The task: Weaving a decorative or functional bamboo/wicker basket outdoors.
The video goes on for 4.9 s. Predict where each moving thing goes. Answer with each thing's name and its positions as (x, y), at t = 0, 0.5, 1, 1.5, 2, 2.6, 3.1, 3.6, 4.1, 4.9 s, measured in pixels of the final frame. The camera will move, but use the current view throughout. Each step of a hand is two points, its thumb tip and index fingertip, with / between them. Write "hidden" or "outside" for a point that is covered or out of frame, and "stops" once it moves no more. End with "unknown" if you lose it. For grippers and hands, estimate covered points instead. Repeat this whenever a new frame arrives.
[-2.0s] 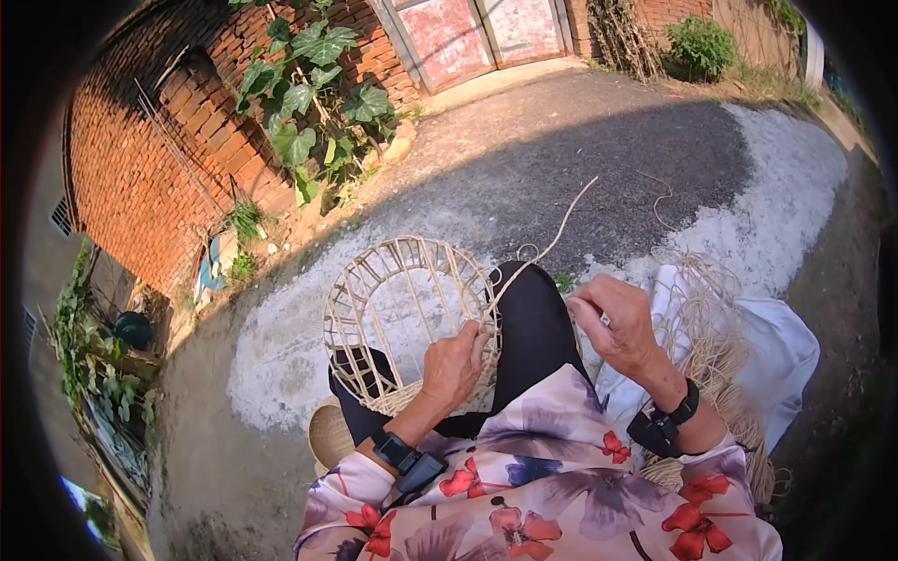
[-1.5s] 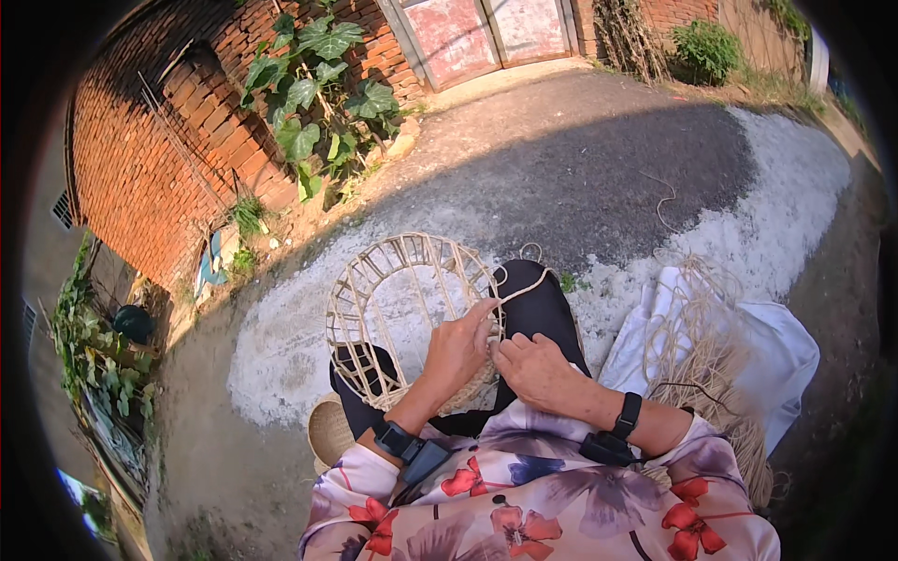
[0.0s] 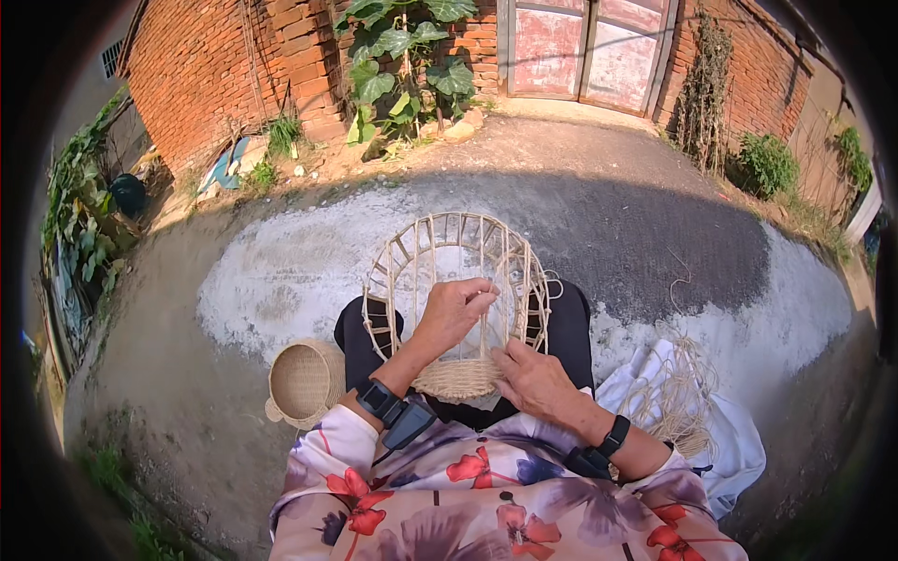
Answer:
unfinished wicker basket frame: (456, 306) (457, 298) (445, 298) stops
thin wicker weaving strand: (502, 273) (509, 297) (443, 317) (445, 299) (438, 308) (352, 304) (363, 310) (398, 340) (408, 336) (397, 348)
left hand: (491, 297)/(493, 297) (495, 339)/(505, 316) (421, 341)/(431, 328) (439, 300)/(441, 290) (424, 329)/(437, 291) (336, 301)/(348, 289) (358, 299)/(347, 277) (388, 328)/(401, 297) (386, 342)/(415, 321) (385, 348)/(383, 342)
right hand: (500, 381)/(496, 359) (500, 377)/(494, 357) (486, 369)/(465, 349) (446, 377)/(442, 338) (448, 370)/(442, 346) (425, 371)/(408, 343) (414, 377)/(408, 344) stops

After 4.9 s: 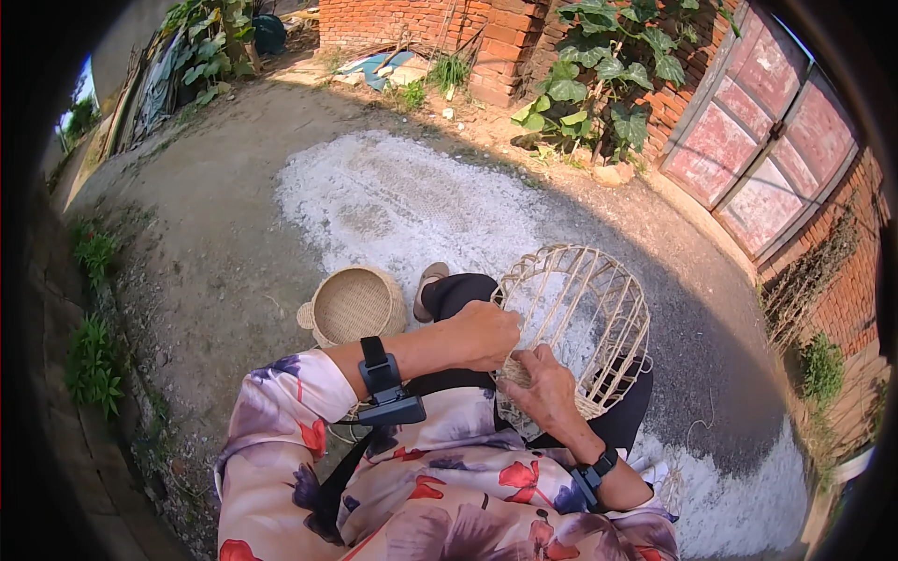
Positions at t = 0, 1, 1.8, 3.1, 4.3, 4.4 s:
thin wicker weaving strand: (505, 353) (471, 324) (469, 338) (445, 320) (458, 331) (455, 334)
left hand: (495, 347)/(494, 339) (489, 373)/(487, 364) (494, 379)/(498, 353) (489, 344)/(485, 337) (520, 354)/(511, 346) (520, 353)/(510, 344)
right hand: (503, 385)/(515, 357) (498, 384)/(514, 362) (508, 374)/(521, 359) (514, 356)/(527, 342) (535, 329)/(530, 300) (536, 329)/(531, 300)

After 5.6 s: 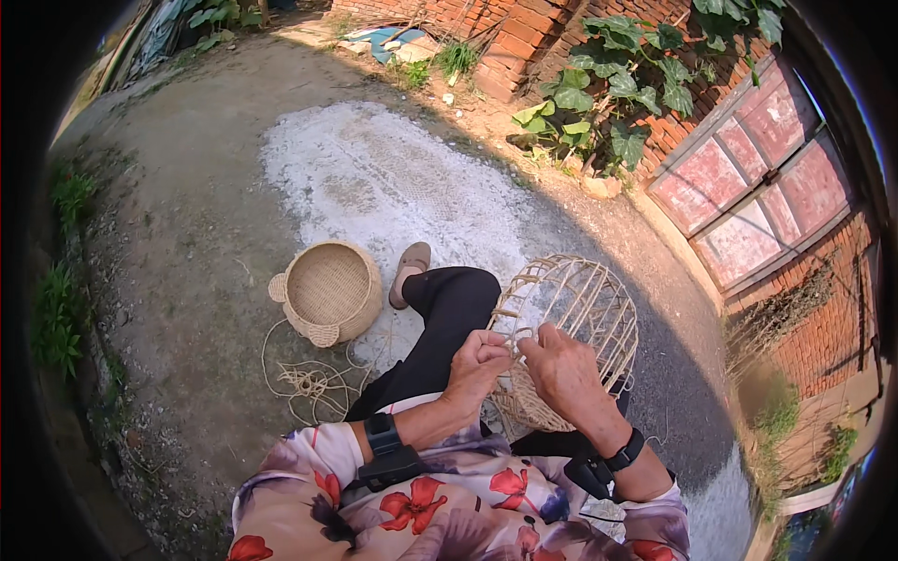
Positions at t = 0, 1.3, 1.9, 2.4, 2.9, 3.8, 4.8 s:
thin wicker weaving strand: (514, 338) (496, 371) (449, 375) (463, 373) (511, 330) (511, 325) (537, 338)
left hand: (510, 358)/(499, 342) (509, 353)/(508, 353) (494, 357)/(497, 355) (489, 359)/(503, 350) (495, 352)/(507, 345) stops
right hand: (533, 362)/(534, 354) (506, 396)/(497, 386) (446, 404)/(446, 393) (492, 383)/(490, 376) (520, 330)/(526, 318) (520, 343)/(519, 320) (543, 359)/(532, 336)

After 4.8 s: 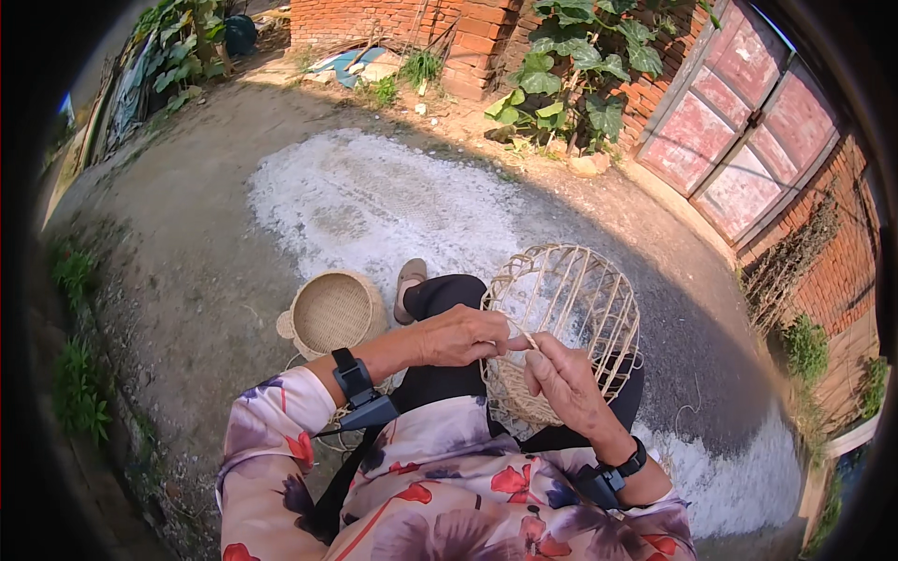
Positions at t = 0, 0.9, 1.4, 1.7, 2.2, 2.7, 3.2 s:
thin wicker weaving strand: (523, 334) (542, 334) (539, 365) (543, 363) (511, 339) (544, 357) (558, 359)
right hand: (532, 354)/(520, 333) (552, 351)/(536, 365) (546, 379)/(538, 392) (575, 346)/(558, 356) (520, 324)/(520, 328) (550, 368)/(543, 364) (561, 376)/(554, 385)

